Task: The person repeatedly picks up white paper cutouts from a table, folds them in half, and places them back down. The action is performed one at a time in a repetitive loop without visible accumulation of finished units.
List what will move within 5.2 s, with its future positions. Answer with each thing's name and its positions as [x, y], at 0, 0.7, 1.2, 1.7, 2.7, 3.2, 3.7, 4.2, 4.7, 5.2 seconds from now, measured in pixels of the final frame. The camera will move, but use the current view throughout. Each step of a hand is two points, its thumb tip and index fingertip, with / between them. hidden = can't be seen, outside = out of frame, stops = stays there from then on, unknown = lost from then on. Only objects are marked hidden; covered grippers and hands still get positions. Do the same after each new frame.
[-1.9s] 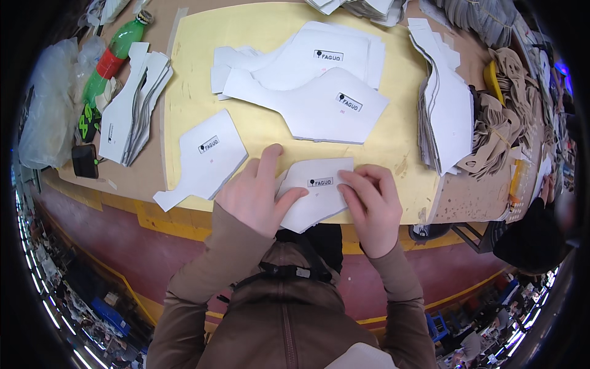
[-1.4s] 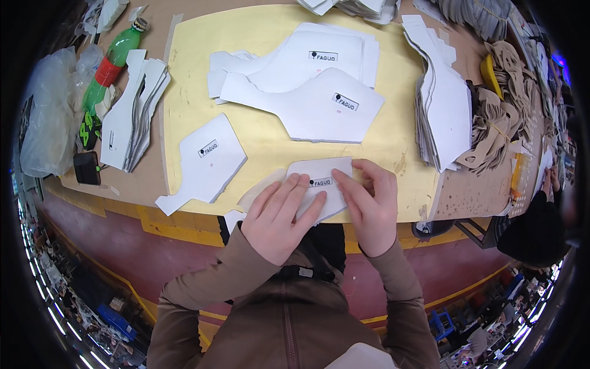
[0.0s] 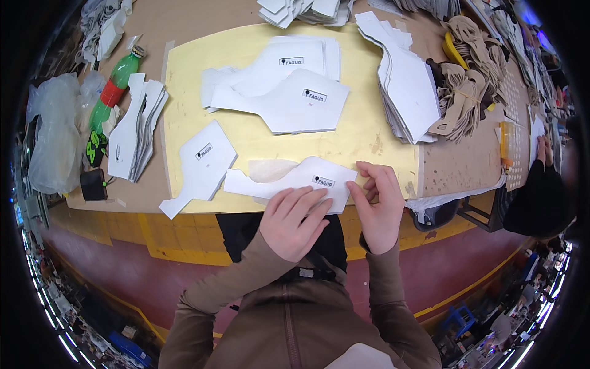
white fabric cutout with rectangular window: [304, 182] [302, 182] [302, 181] [302, 183] [302, 181] [312, 193] [302, 208] [312, 215] [304, 206] [305, 195]
small FAGUO logo label: [324, 182] [321, 183] [319, 183] [322, 184] [321, 184] [322, 183] [312, 201] [325, 209] [315, 200] [309, 186]
left hand: [315, 220]/[327, 199] [311, 216]/[325, 200] [313, 219]/[324, 201] [313, 222]/[326, 201] [311, 210]/[329, 196] [278, 193]/[297, 173] [277, 206]/[292, 190] [289, 209]/[301, 193] [301, 204]/[301, 183] [301, 197]/[302, 180]
right hand: [350, 186]/[356, 167] [335, 184]/[342, 172] [331, 183]/[338, 168] [340, 186]/[344, 170] [362, 169]/[360, 161] [360, 185]/[346, 168] [321, 196]/[320, 193] [326, 194]/[317, 188] [315, 208]/[321, 208] [323, 201]/[323, 200]

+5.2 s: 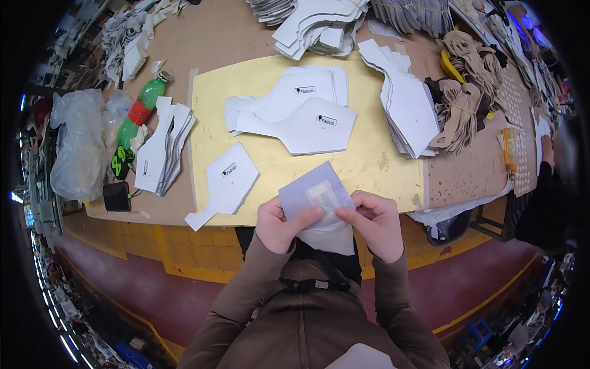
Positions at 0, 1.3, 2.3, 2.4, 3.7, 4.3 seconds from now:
white fabric cutout with rectangular window: [320, 208] [318, 175] [326, 191] [327, 193] [320, 188] [320, 181]
small FAGUO logo label: [324, 200] [330, 177] [340, 190] [339, 194] [337, 191] [335, 187]
left hand: [316, 210]/[317, 195] [325, 229]/[326, 190] [316, 208]/[324, 189] [316, 211]/[324, 191] [342, 218]/[342, 192] [329, 200]/[332, 192]
right hand: [336, 214]/[337, 213] [376, 175]/[368, 168] [361, 192]/[368, 182] [360, 193]/[367, 184] [362, 197]/[359, 182] [341, 200]/[346, 193]

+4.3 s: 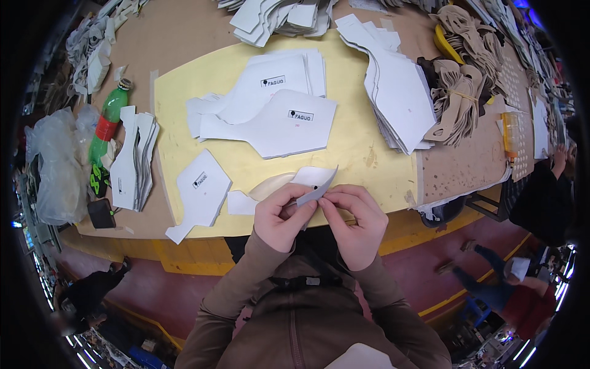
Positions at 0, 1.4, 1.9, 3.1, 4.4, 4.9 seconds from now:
left hand: [312, 203]/[315, 194] [318, 206]/[309, 194] [315, 202]/[301, 191] [310, 219]/[324, 197] [309, 219]/[324, 190] [308, 218]/[323, 190]
right hand: [325, 202]/[330, 195] [333, 201]/[334, 194] [333, 197]/[333, 191] [344, 199]/[345, 186] [344, 193]/[345, 184] [343, 192]/[344, 184]

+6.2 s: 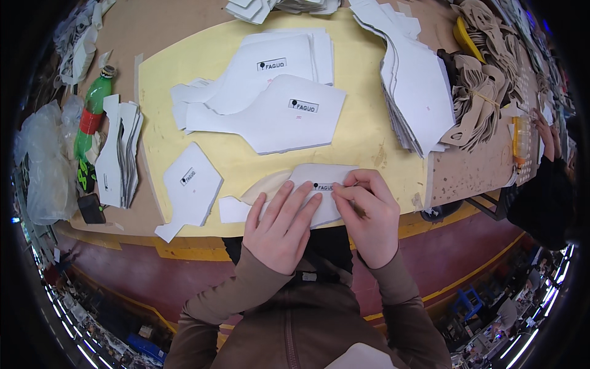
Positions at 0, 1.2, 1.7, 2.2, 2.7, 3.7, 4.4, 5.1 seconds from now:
white fabric cutout with rectangular window: [306, 189] [308, 188] [308, 189] [305, 190] [307, 223] [306, 247] [304, 221] [287, 210]
small FAGUO logo label: [324, 186] [325, 185] [323, 186] [324, 184] [326, 220] [320, 246] [318, 216] [314, 205]
left hand: [300, 225]/[317, 196] [300, 221]/[311, 194] [300, 219]/[314, 191] [303, 198]/[297, 166] [302, 214]/[302, 184] [307, 252]/[308, 193] [304, 216]/[293, 183] [282, 225]/[284, 209]
right hand: [336, 195]/[340, 190] [348, 212]/[343, 192] [338, 215]/[332, 190] [359, 203]/[367, 174] [348, 221]/[344, 217] [328, 245]/[326, 226] [343, 218]/[336, 203] [302, 223]/[305, 208]

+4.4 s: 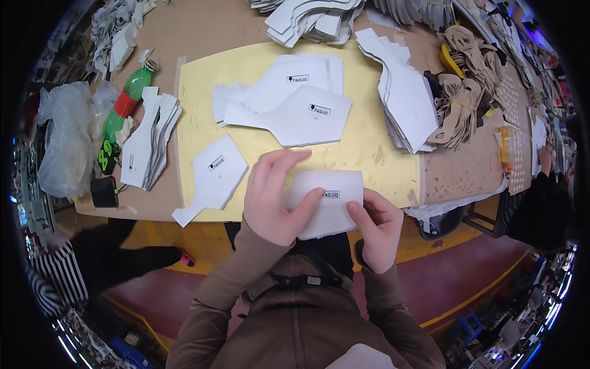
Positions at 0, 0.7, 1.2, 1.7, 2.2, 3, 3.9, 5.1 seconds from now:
white fabric cutout with rectangular window: [315, 205] [301, 196] [304, 188] [200, 202] [319, 221] [317, 259] [320, 209] [317, 203]
small FAGUO logo label: [329, 195] [325, 188] [322, 184] [337, 175] [322, 183] [326, 182] hidden [326, 189]
left hand: [316, 200]/[309, 170] [296, 211]/[298, 197] [319, 207]/[319, 195] [172, 220]/[167, 198] [334, 264]/[335, 255] [314, 187]/[320, 176] [310, 209]/[311, 194] [304, 199]/[301, 183]
right hand: [348, 203]/[343, 193] [314, 207]/[318, 192] [334, 199]/[336, 192] [350, 177]/[344, 176] [348, 243]/[345, 212] [332, 263]/[323, 250] [347, 193]/[346, 170] [345, 191]/[346, 182]

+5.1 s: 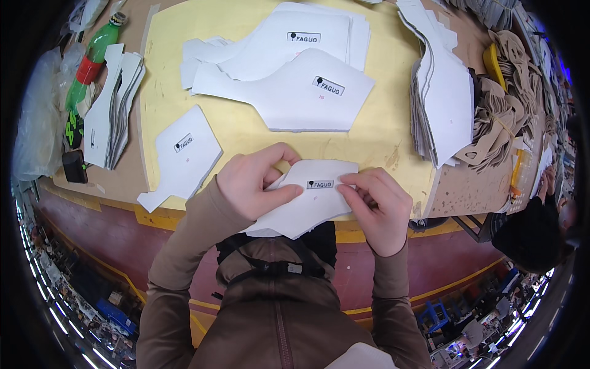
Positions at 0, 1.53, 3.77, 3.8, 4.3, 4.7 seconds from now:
left hand: [291, 193]/[290, 171] [292, 191]/[290, 168] [296, 195]/[295, 176] [296, 195]/[296, 177] [296, 195]/[298, 181] [299, 211]/[315, 188]

